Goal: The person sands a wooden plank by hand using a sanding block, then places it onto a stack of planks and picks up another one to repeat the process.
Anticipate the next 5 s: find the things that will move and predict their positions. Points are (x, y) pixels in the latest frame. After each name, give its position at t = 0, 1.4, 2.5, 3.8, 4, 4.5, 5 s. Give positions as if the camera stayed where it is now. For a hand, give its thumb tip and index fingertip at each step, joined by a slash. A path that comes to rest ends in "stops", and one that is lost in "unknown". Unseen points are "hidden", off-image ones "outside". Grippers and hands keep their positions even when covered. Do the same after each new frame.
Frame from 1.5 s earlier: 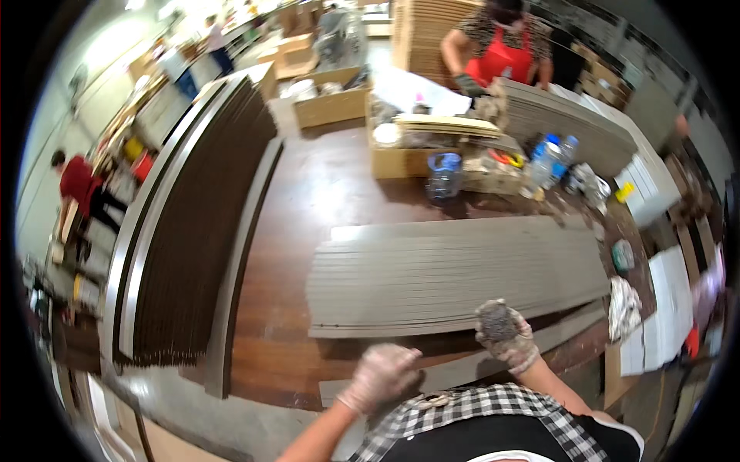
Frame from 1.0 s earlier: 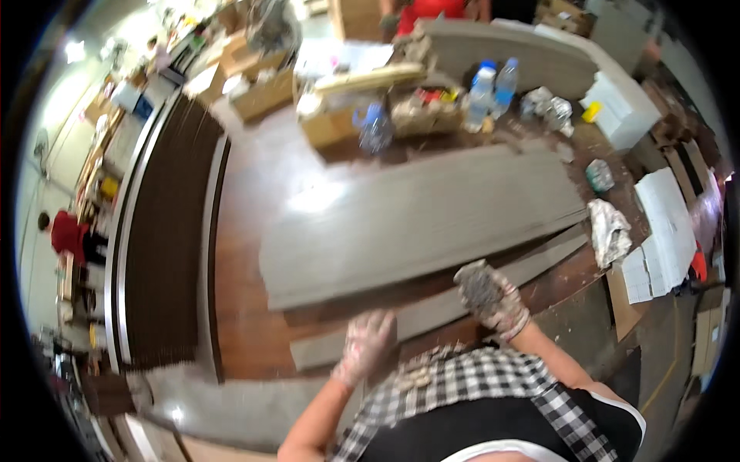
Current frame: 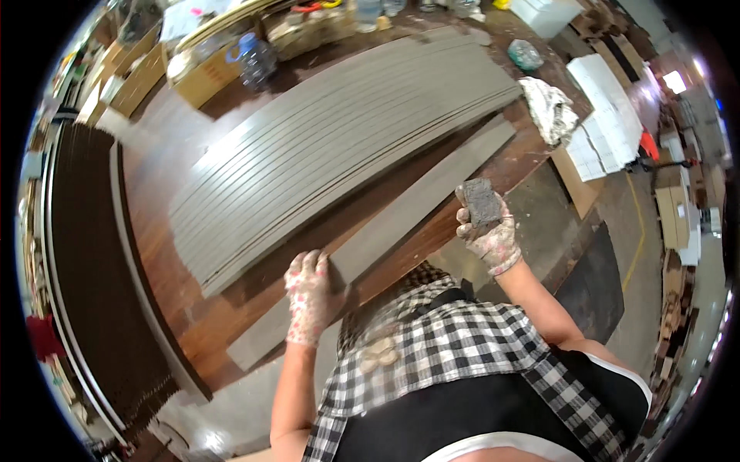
dark grey sanding block: (480, 202) (516, 157) (371, 198) (332, 241) (324, 224) (327, 207) (327, 213)
long grey wooden plank: (376, 237) (427, 231) (312, 316) (135, 266) (122, 267) (133, 285) (137, 297)
left hand: (344, 285)/(325, 254) (358, 313)/(326, 278) (312, 325)/(297, 296) (189, 310)/(157, 316) (171, 315)/(143, 316) (151, 299)/(133, 295) (148, 298)/(134, 295)
right hand: (495, 193)/(478, 183) (514, 160)/(512, 150) (390, 202)/(374, 182) (356, 248)/(342, 219) (345, 224)/(328, 200) (338, 203)/(326, 186) (343, 208)/(325, 185)

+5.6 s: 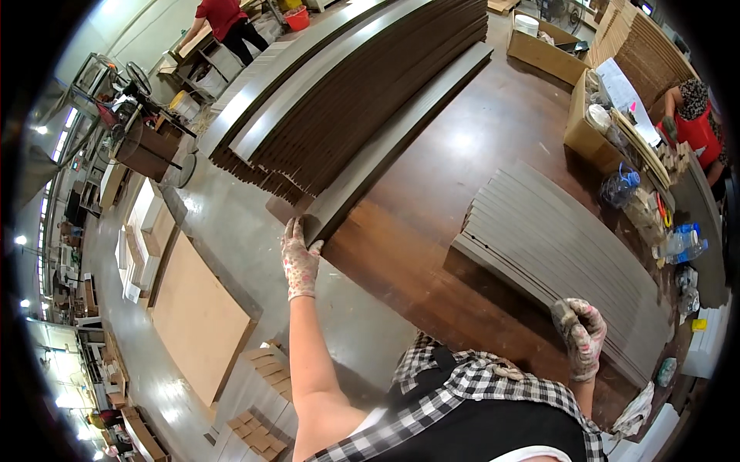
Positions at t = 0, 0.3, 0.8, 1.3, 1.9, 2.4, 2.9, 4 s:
dark grey sanding block: (562, 316) (553, 322) (551, 340) (575, 364) (580, 358) (561, 344) (560, 344) (573, 380)
long grey wooden plank: hidden hidden (570, 318) (568, 349) (548, 358) (545, 357) (540, 355) (579, 379)
left hand: (318, 241)/(295, 217) (317, 242)/(296, 219) (422, 246)/(417, 219) (445, 281)/(440, 261) (491, 359)/(513, 323) (533, 345)/(553, 315) (507, 338)/(509, 299) (452, 336)/(490, 309)
right hand: (578, 327)/(574, 305) (569, 337)/(565, 313) (562, 356)/(561, 335) (581, 375)/(583, 357) (590, 364)/(592, 350) (569, 347)/(571, 334) (568, 345)/(570, 334) (572, 383)/(579, 372)

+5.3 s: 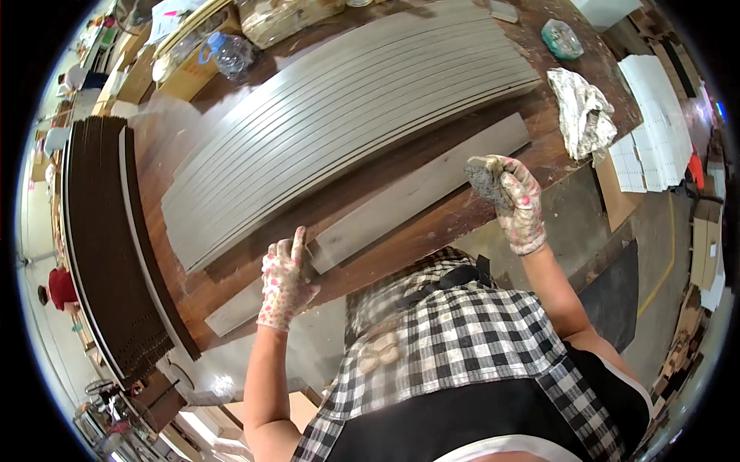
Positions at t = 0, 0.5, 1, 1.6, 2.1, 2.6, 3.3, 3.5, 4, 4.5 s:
dark grey sanding block: (484, 180) (467, 182) (477, 180) (447, 196) (352, 188) (377, 181) (374, 192) (383, 198) (413, 224) (414, 226)
long grey wooden plank: (364, 224) (359, 234) (384, 254) (175, 198) (132, 236) (143, 254) (142, 267) (127, 274) stops
long grey wooden plank: hidden hidden hidden hidden hidden hidden hidden (316, 214) (319, 202) (338, 243)
left hand: (313, 285)/(301, 236) (321, 289)/(309, 244) (343, 310)/(346, 276) (220, 342)/(195, 299) (151, 251)/(131, 250) (154, 245)/(140, 250) (147, 250)/(133, 251) (172, 256)/(147, 260) (227, 269)/(206, 272) (223, 286)/(217, 285)
right hand: (504, 176)/(495, 162) (488, 176)/(480, 162) (506, 172)/(486, 150) (482, 168)/(434, 142) (363, 159)/(344, 158) (387, 155)/(365, 148) (390, 172)/(361, 165) (397, 175)/(358, 176) (431, 203)/(401, 199) (430, 208)/(409, 202)

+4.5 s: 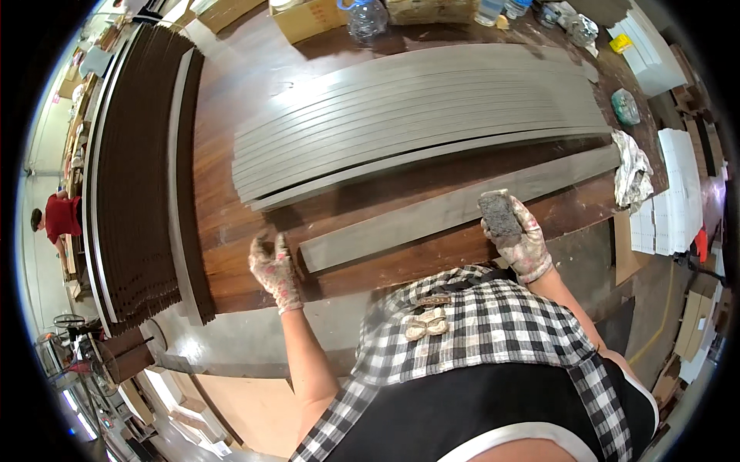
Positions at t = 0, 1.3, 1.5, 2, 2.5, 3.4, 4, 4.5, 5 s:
dark grey sanding block: (499, 216) (336, 272) (339, 277) (357, 261) (470, 226) (524, 223) (622, 169) (609, 184) (596, 192)
long grey wooden plank: (457, 208) (457, 208) (457, 208) (457, 208) (510, 181) (523, 198) (486, 209) (496, 206) (499, 206)
left hand: (283, 235)/(275, 233) (288, 300)/(278, 290) (299, 296)/(286, 285) (313, 280)/(305, 265) (405, 226)/(398, 203) (424, 259)/(425, 214) (362, 279)/(367, 228) (407, 252)/(401, 212) (414, 248)/(405, 211)
right hand: (515, 204)/(500, 196) (348, 283)/(328, 277) (354, 286)/(334, 280) (372, 271)/(353, 267) (476, 243)/(477, 219) (518, 234)/(524, 212) (618, 161)/(619, 155) (611, 182)/(615, 175) (593, 190)/(595, 179)

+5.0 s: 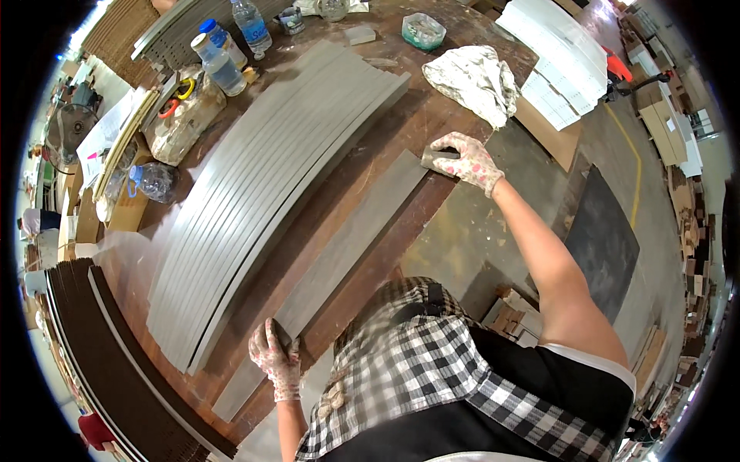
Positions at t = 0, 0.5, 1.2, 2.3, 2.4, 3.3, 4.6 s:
dark grey sanding block: (438, 159) (439, 182) (277, 303) (228, 381) (229, 382) (259, 385) (274, 336)
long grey wooden plank: (330, 268) (310, 289) (286, 321) (302, 311) (299, 307) (311, 295) (311, 295)
left hand: (297, 336)/(269, 319) (295, 332)/(271, 311) (259, 377)/(241, 377) (312, 350)/(297, 339) (314, 349)/(300, 337) (304, 386)/(297, 382) (278, 375)/(271, 370)
right hand: (432, 161)/(430, 145) (437, 186)/(435, 169) (288, 307)/(271, 296) (233, 382)/(225, 382) (236, 384)/(227, 383) (270, 386)/(258, 390) (285, 343)/(270, 339)

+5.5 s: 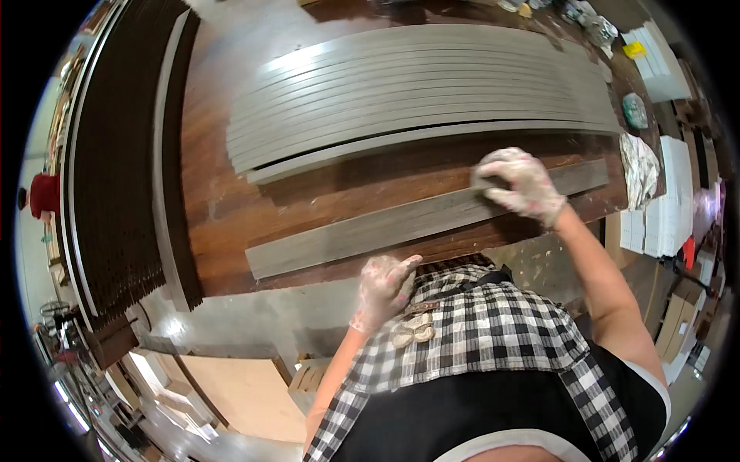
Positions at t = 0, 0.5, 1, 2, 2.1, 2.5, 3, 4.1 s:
dark grey sanding block: (488, 179) (539, 174) (603, 164) (557, 106) (550, 103) (534, 119) (528, 118) (486, 170)
long grey wooden plank: (428, 216) (428, 216) (475, 201) (167, 124) (159, 119) (167, 149) (164, 182) (168, 139)
long grey wooden plank: (430, 132) (430, 132) (430, 132) (430, 132) (430, 132) (430, 132) (430, 132) (450, 195)
left hand: (409, 276)/(420, 258) (426, 261)/(438, 242) (426, 238)/(427, 189) (188, 209)/(151, 201) (173, 180)/(142, 178) (176, 163)/(157, 165) (168, 157)/(152, 157) (443, 216)/(432, 176)
right hand: (480, 193)/(474, 181) (523, 182)/(523, 170) (599, 165)/(599, 158) (578, 116)/(577, 92) (566, 117)/(565, 94) (544, 122)/(542, 103) (543, 122)/(536, 101) (498, 167)/(491, 153)

